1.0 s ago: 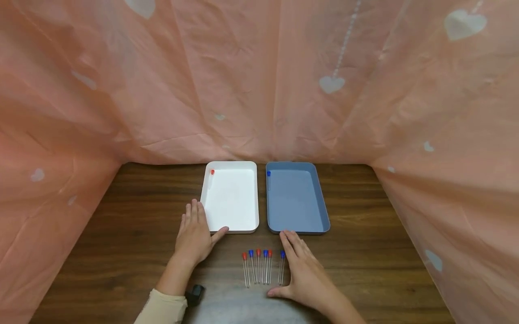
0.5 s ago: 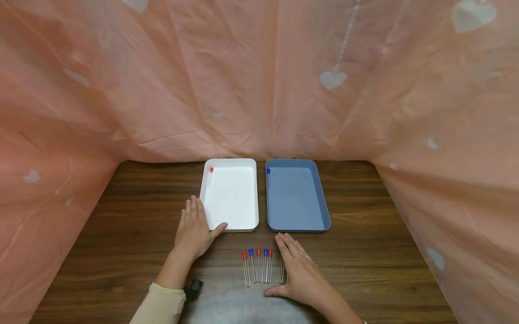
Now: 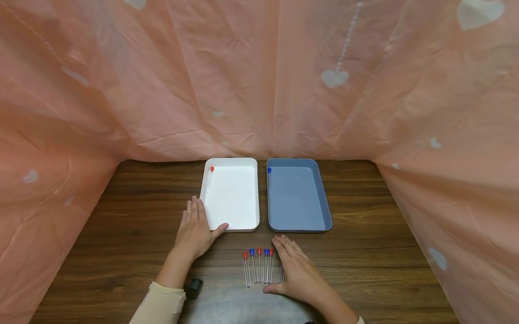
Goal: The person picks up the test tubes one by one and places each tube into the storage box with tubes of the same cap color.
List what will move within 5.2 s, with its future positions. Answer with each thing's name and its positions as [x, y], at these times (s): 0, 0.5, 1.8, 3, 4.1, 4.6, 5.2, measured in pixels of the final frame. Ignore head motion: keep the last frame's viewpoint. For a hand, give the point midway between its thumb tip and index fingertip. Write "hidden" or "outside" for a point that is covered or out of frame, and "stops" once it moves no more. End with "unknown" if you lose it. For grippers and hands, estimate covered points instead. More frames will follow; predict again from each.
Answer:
red-capped test tube: [270, 265] [270, 265] [271, 264] [273, 263] [270, 258] [267, 253] [264, 244]
right hand: [273, 262] [273, 263] [273, 265] [274, 266] [272, 260] [269, 254] [266, 246]

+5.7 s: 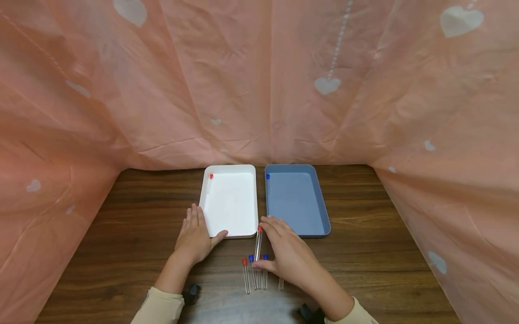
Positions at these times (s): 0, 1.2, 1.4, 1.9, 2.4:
red-capped test tube: [258, 244] [245, 232] [243, 230] [236, 222] [232, 215]
right hand: [261, 245] [248, 235] [245, 232] [238, 225] [233, 220]

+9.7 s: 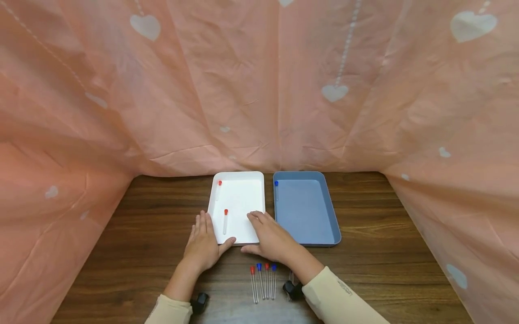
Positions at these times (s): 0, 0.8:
right hand: [249, 231] [256, 238]

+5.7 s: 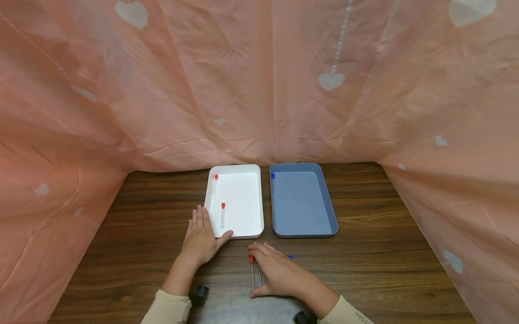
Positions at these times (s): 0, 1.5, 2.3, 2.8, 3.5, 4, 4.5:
red-capped test tube: [252, 274] [249, 265] [248, 249] [249, 236] [243, 224] [240, 217] [235, 213]
right hand: [253, 272] [251, 263] [251, 247] [251, 234] [245, 222] [242, 215] [239, 212]

